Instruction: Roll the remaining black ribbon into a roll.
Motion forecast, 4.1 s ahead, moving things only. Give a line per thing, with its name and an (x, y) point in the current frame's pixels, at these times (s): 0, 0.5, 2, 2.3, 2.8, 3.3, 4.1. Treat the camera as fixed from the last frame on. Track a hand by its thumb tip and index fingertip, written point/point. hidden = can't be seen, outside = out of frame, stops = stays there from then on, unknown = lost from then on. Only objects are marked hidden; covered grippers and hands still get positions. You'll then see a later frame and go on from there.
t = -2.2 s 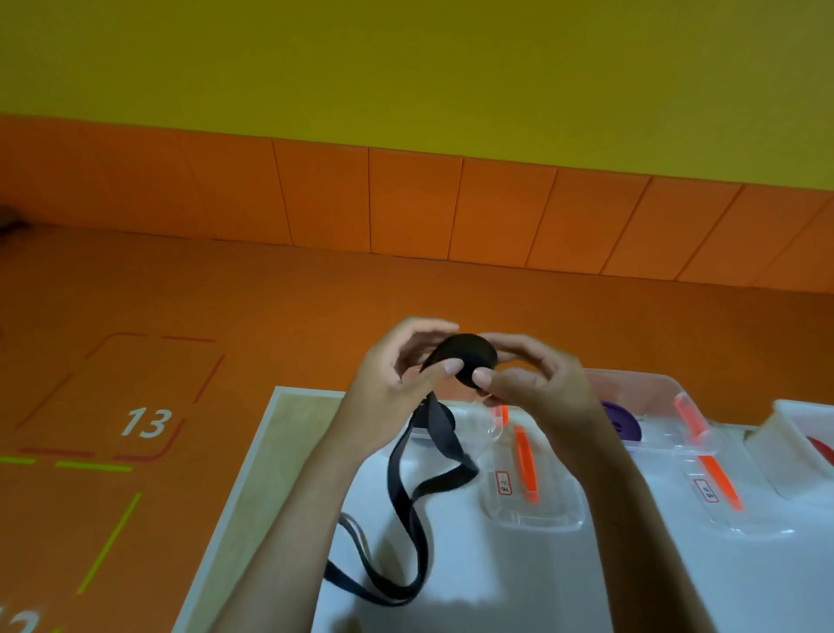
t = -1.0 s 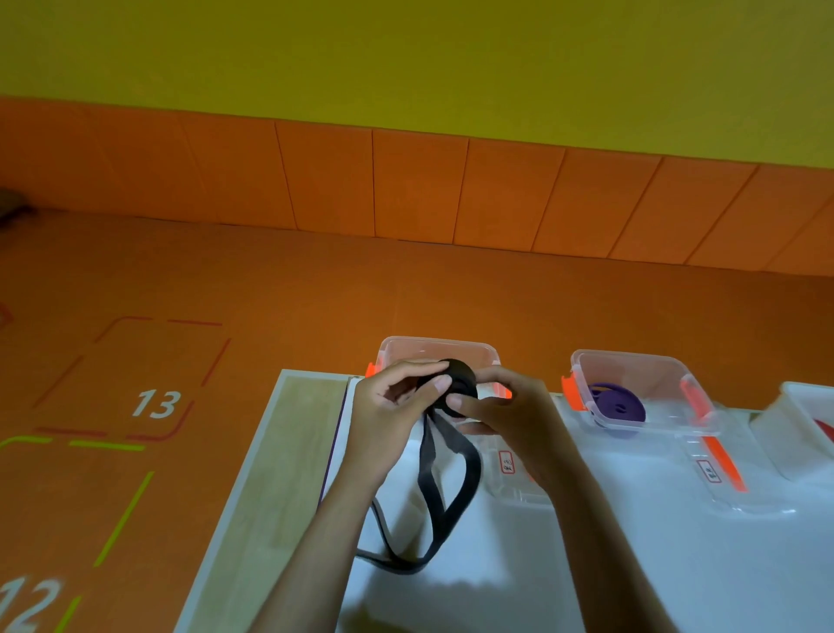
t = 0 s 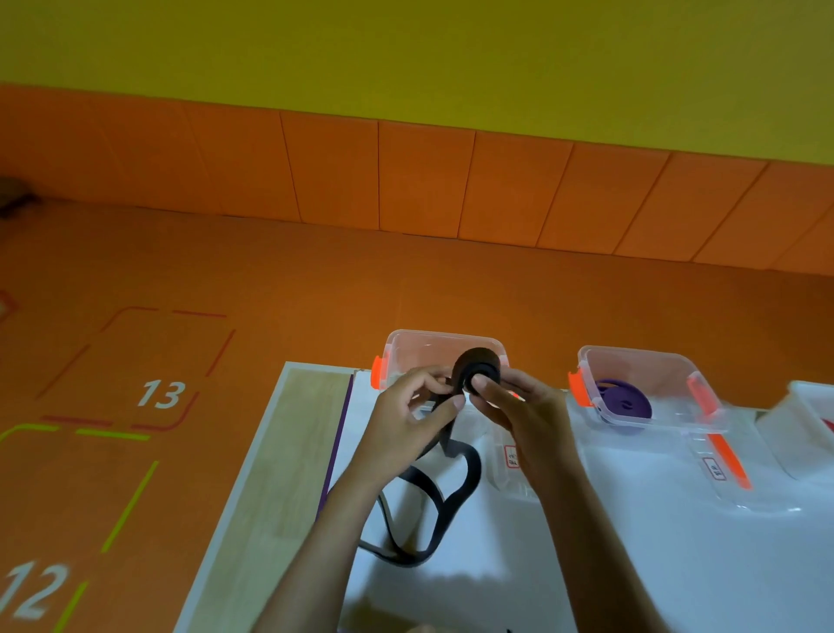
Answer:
black ribbon: (459, 418) (448, 429) (419, 451) (421, 452) (418, 452) (445, 408) (476, 416)
left hand: (458, 395)/(452, 401) (450, 396)/(460, 372) (423, 382)/(423, 374) (419, 383)/(420, 377) (420, 414)/(419, 403) (452, 419)/(431, 409) (489, 429)/(473, 413)
right hand: (481, 379)/(475, 372) (459, 405)/(461, 390) (473, 398)/(466, 387) (455, 416)/(464, 366) (476, 399)/(478, 375) (482, 404)/(495, 359) (505, 401)/(505, 386)

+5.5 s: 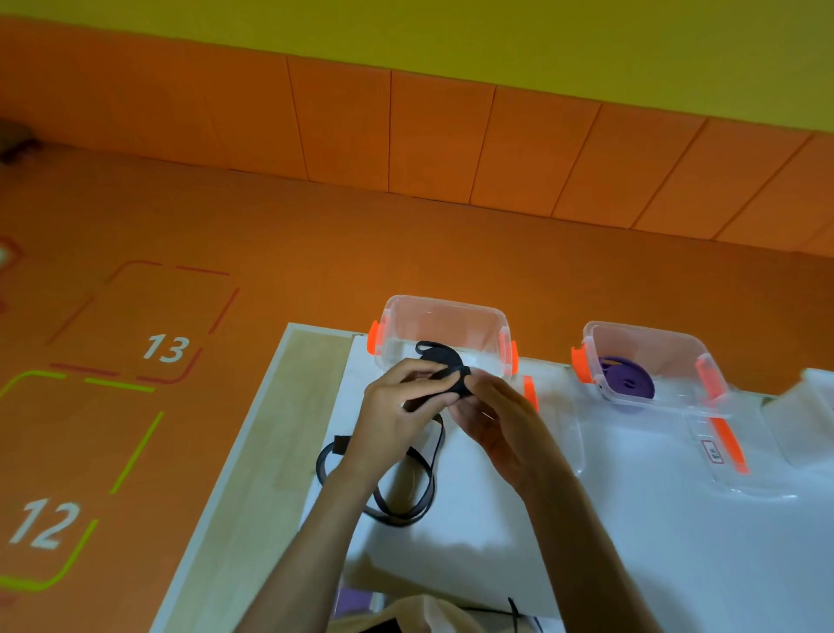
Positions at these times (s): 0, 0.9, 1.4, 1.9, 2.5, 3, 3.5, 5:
black ribbon: (440, 394) (427, 389) (431, 385) (434, 386) (440, 400) (440, 389) (439, 374) (452, 386)
left hand: (450, 395)/(454, 371) (450, 392)/(443, 375) (457, 384)/(449, 360) (454, 383)/(448, 362) (440, 391)/(444, 369) (445, 398)/(449, 364) (445, 379)/(437, 342) (455, 387)/(457, 356)
right hand: (467, 379)/(457, 376) (451, 379)/(443, 372) (463, 372)/(458, 363) (462, 381)/(464, 366) (454, 402)/(454, 374) (452, 399)/(461, 378) (450, 393)/(451, 363) (469, 398)/(467, 374)

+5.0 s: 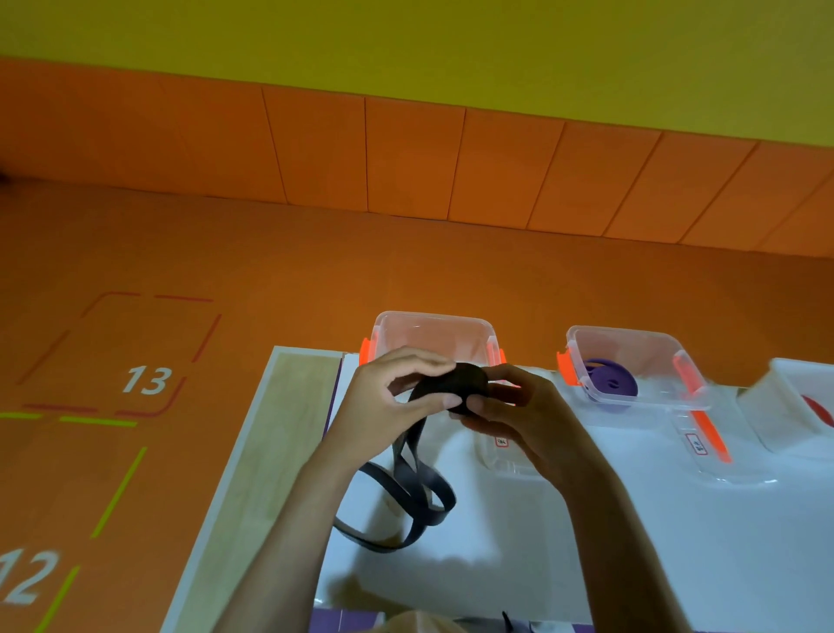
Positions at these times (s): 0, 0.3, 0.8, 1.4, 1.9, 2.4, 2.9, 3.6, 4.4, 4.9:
black ribbon: (451, 392) (442, 389) (442, 388) (454, 376) (462, 361) (464, 366) (461, 364) (459, 355) (458, 365) (459, 357)
left hand: (454, 392)/(454, 363) (439, 386)/(441, 365) (438, 378)/(448, 358) (443, 373)/(450, 344) (456, 360)/(455, 321) (447, 367)/(451, 334) (455, 347)/(466, 322) (441, 353)/(442, 324) (448, 357)/(443, 334) (443, 355)/(448, 326)
right hand: (468, 402)/(464, 380) (453, 408)/(450, 381) (447, 408)/(450, 374) (470, 382)/(463, 354) (475, 375)/(476, 347) (484, 368)/(479, 350) (472, 364)/(468, 344) (473, 371)/(472, 346) (475, 376)/(467, 359) (461, 385)/(457, 359)

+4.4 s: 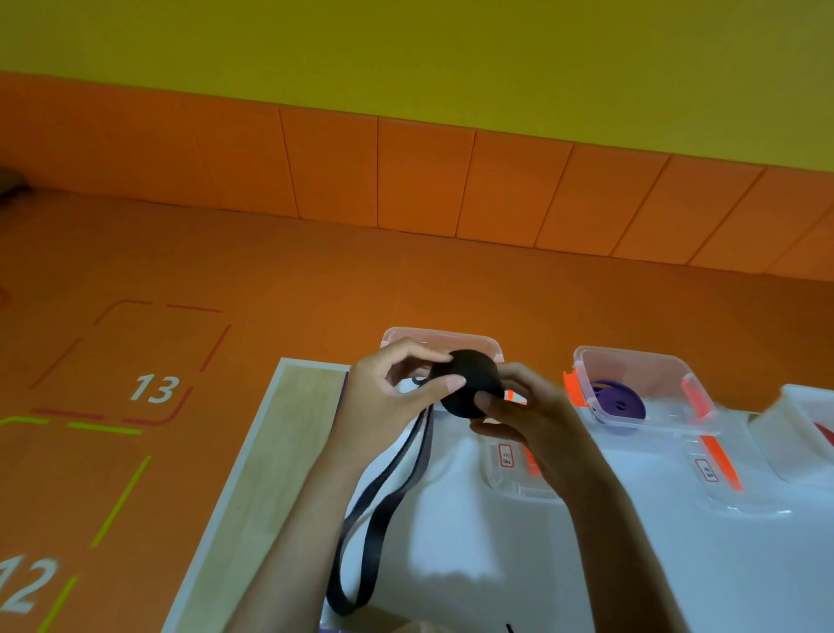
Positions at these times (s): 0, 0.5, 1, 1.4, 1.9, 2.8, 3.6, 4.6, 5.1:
black ribbon: (467, 385) (467, 377) (457, 385) (458, 385) (479, 374) (456, 392) (454, 403) (449, 394) (456, 397)
left hand: (456, 377)/(452, 353) (452, 375)/(457, 346) (446, 375)/(452, 348) (450, 371)/(446, 326) (464, 370)/(452, 311) (436, 384)/(436, 355) (439, 395)/(439, 369) (438, 381)/(440, 349) (442, 396)/(442, 368)
right hand: (482, 396)/(475, 378) (469, 404)/(465, 378) (463, 401)/(464, 384) (458, 402)/(462, 376) (481, 390)/(470, 357) (461, 417)/(470, 394) (468, 430)/(478, 406) (463, 413)/(463, 387) (459, 413)/(469, 378)

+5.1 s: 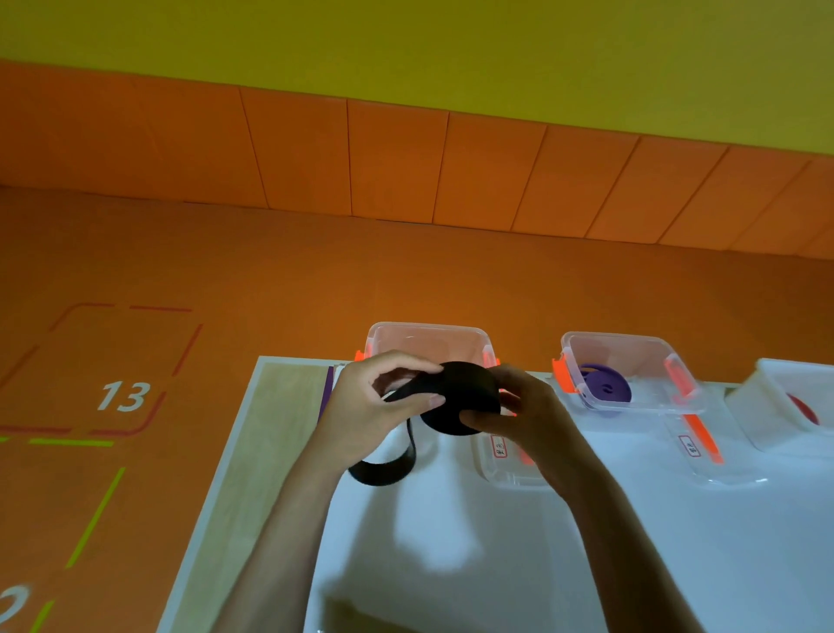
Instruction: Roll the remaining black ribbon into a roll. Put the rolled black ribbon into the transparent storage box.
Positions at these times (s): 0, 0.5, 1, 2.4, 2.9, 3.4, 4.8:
black ribbon: (456, 399) (456, 418) (443, 411) (450, 427) (445, 391) (443, 364) (426, 386)
left hand: (442, 400)/(440, 370) (440, 396)/(437, 376) (426, 399)/(421, 377) (428, 401)/(423, 402) (422, 383)/(401, 381) (425, 358)/(416, 356) (424, 364)/(423, 364)
right hand: (460, 415)/(467, 378) (464, 436)/(476, 410) (449, 425)/(455, 373) (474, 413)/(472, 387) (466, 383)/(473, 377) (463, 366)/(466, 360) (484, 360)/(475, 355)

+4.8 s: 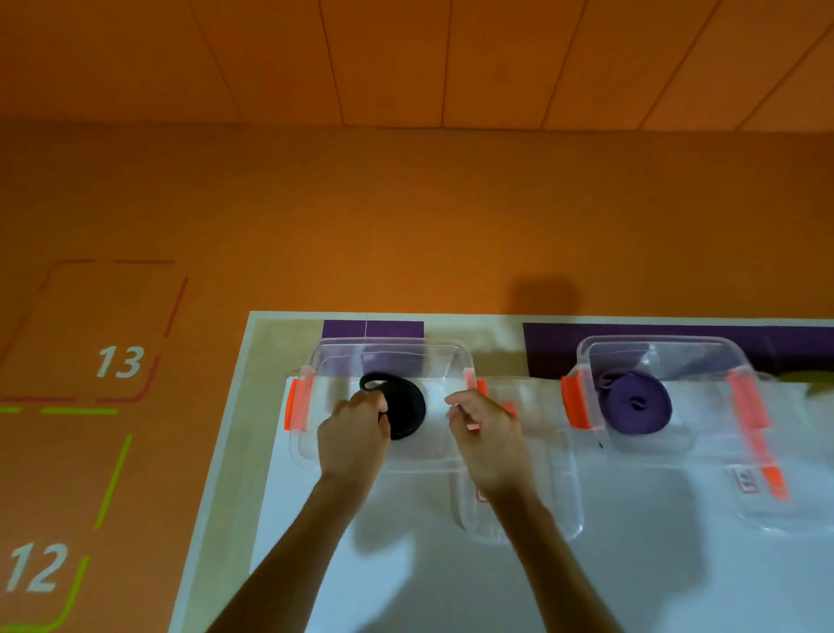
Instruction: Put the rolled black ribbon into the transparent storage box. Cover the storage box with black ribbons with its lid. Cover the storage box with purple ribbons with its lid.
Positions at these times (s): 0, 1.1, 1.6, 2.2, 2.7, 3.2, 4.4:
clear lid with orange handle: (517, 457) (534, 519) (550, 613) (405, 426) (390, 399) (391, 399) (380, 395)
left hand: (379, 406)/(380, 400) (372, 479)/(380, 427) (325, 525)/(344, 465) (283, 456)/(277, 421) (306, 412)/(294, 389) (314, 411)/(286, 391) (395, 458)/(400, 419)
right hand: (457, 410)/(445, 403) (515, 525)/(542, 502) (525, 630)/(557, 597) (418, 444)/(402, 410) (399, 410)/(386, 388) (460, 407)/(506, 380) (576, 480)/(573, 465)

